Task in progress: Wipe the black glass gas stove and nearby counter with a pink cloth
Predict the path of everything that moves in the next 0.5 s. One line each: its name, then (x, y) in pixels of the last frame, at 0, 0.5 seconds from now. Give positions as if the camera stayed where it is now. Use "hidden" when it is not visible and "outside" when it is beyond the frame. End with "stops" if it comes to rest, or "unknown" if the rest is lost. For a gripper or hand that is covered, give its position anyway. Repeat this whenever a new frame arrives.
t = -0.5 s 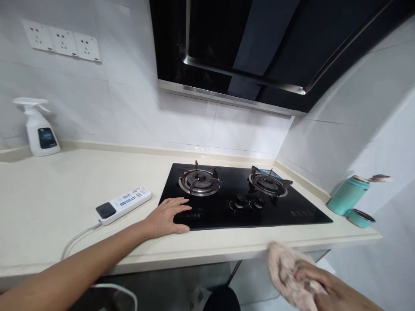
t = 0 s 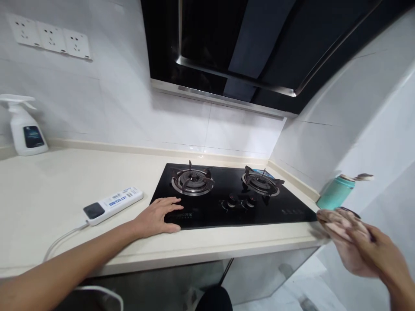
pink cloth: (288, 254) (293, 238)

